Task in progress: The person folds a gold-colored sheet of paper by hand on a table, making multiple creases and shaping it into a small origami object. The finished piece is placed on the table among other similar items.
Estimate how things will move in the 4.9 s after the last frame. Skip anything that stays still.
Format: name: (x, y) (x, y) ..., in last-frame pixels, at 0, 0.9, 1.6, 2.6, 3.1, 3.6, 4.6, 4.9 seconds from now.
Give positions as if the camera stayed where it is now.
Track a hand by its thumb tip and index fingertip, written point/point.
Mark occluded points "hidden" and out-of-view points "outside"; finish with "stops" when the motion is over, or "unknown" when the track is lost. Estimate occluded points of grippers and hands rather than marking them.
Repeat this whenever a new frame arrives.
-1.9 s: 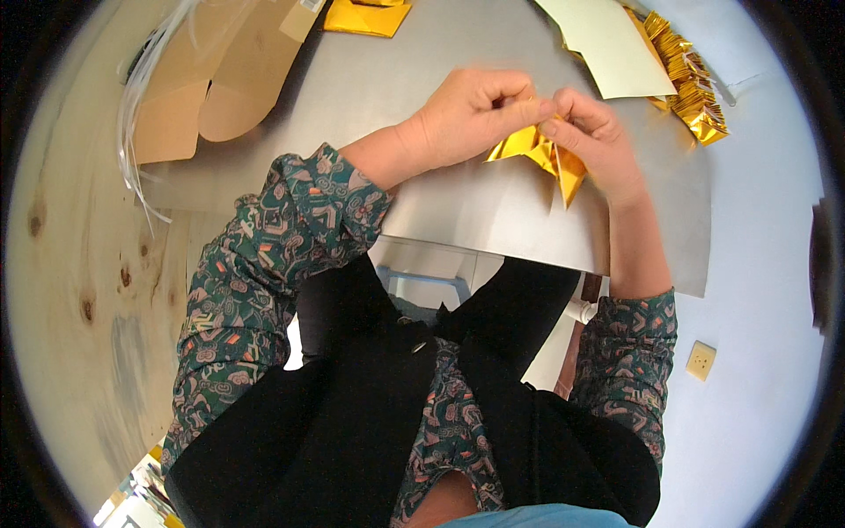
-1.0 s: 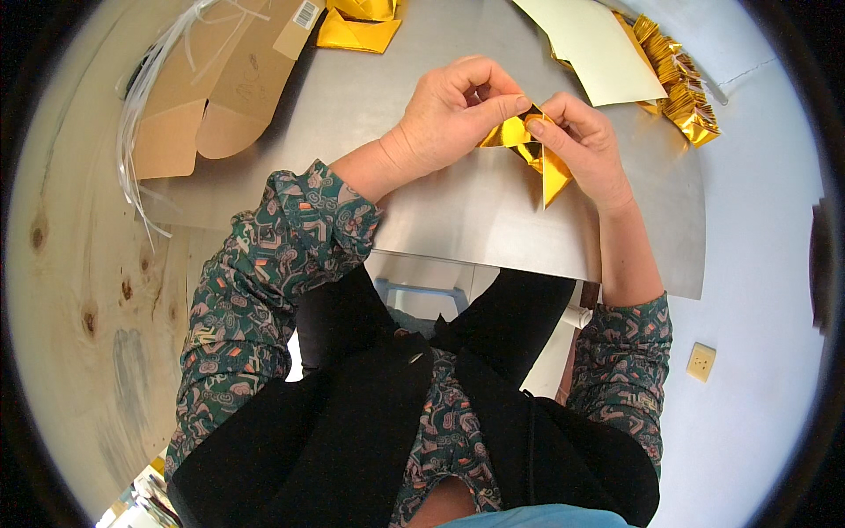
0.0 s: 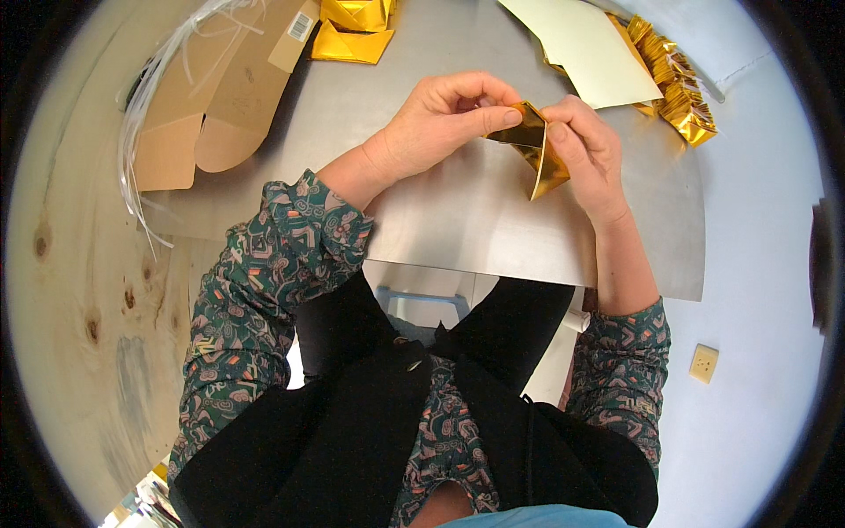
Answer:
gold foil origami ingot: (535, 143) (525, 186) (522, 190) (525, 182) (524, 181) (527, 181) (520, 150) (519, 141)
left hand: (512, 118)/(520, 113) (513, 139)/(524, 126) (515, 145)/(521, 134) (516, 152)/(516, 139) (514, 147)/(511, 125) (517, 151)/(516, 127) (509, 109)/(508, 113) (500, 90)/(503, 104)
right hand: (542, 127)/(537, 126) (547, 140)/(532, 132) (545, 145)/(531, 138) (534, 135)/(527, 133) (530, 134)/(530, 135) (529, 134)/(531, 136) (523, 135)/(523, 130) (521, 134)/(517, 125)

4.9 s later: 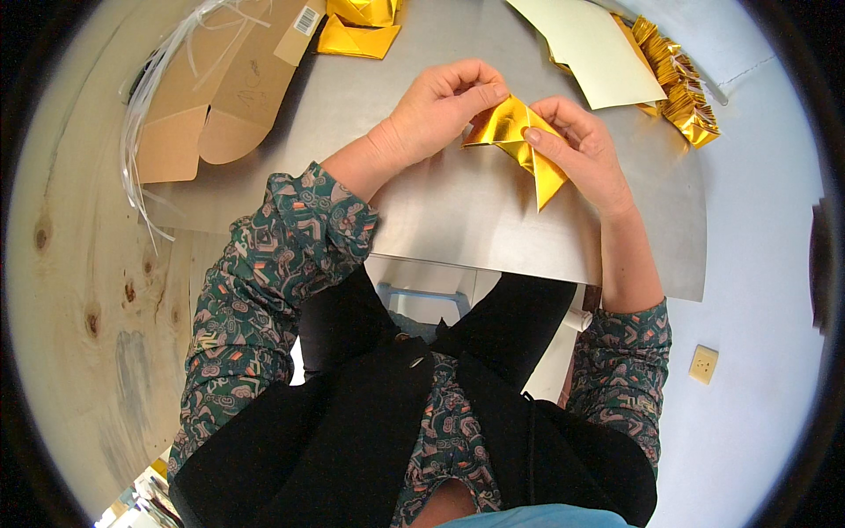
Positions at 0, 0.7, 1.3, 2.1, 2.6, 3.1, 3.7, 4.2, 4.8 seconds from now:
gold foil origami ingot: (523, 139) (528, 136) (526, 134) (532, 133) (526, 143) (525, 128) (514, 100) (533, 91) (529, 87)
left hand: (505, 88)/(507, 102) (516, 109)/(486, 125) (514, 106)/(481, 119) (521, 115)/(518, 123) (523, 116)/(517, 132) (521, 96)/(519, 114) (494, 71)/(500, 95) (510, 81)/(515, 83) (505, 68)/(511, 75)
right hand: (525, 132)/(521, 123) (543, 107)/(526, 118) (534, 113)/(519, 118) (541, 112)/(528, 115) (534, 122)/(524, 122) (539, 108)/(536, 118) (562, 106)/(555, 75) (552, 100)/(544, 95) (557, 96)/(545, 97)

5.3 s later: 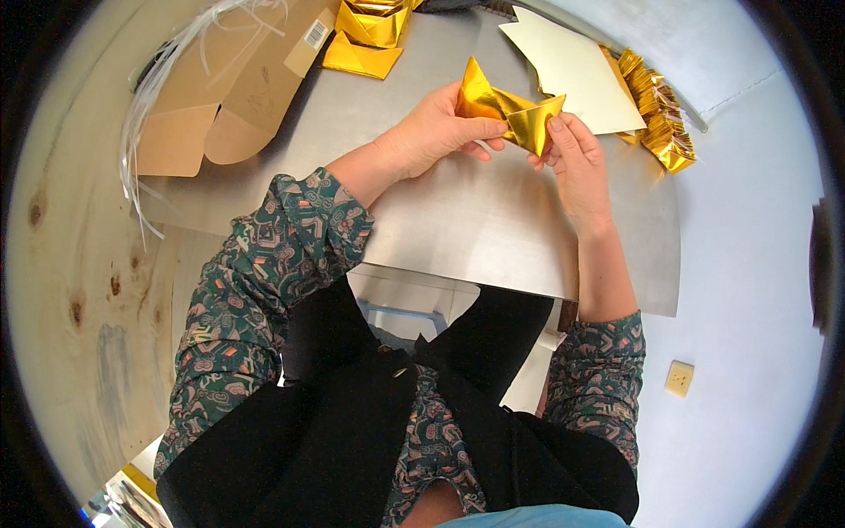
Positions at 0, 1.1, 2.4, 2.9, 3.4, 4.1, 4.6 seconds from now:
gold foil origami ingot: (510, 112) (498, 128) (429, 81) (422, 84) (419, 82) (423, 81) (423, 70)
gold foil origami ingot: (360, 58) (374, 61) (420, 90) (416, 94) (415, 94) (418, 91) (415, 64)
left hand: (510, 125)/(505, 109) (366, 55)/(343, 44) (389, 50)/(391, 64) (390, 67)/(389, 78) (386, 64)/(384, 74) (385, 63)/(386, 66) (387, 60)/(384, 55)
right hand: (548, 121)/(536, 126) (533, 128)/(527, 137) (464, 71)/(463, 81) (460, 74)/(467, 72) stops

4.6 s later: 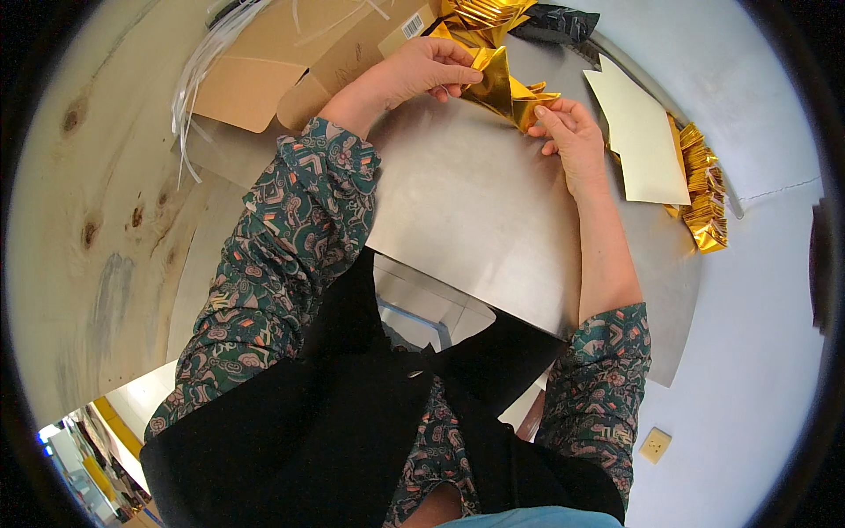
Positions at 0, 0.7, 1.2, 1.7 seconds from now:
gold foil origami ingot: (508, 95) (519, 92) (519, 67) (531, 93)
gold foil origami ingot: (506, 88) (457, 55) (445, 47) (445, 47)
left hand: (481, 75)/(476, 69) (436, 28)/(414, 3) (511, 73)/(518, 78) (522, 85)/(512, 93)
right hand: (539, 106)/(544, 106) (550, 103)/(552, 105) (562, 96)/(557, 92) (566, 100)/(562, 89)

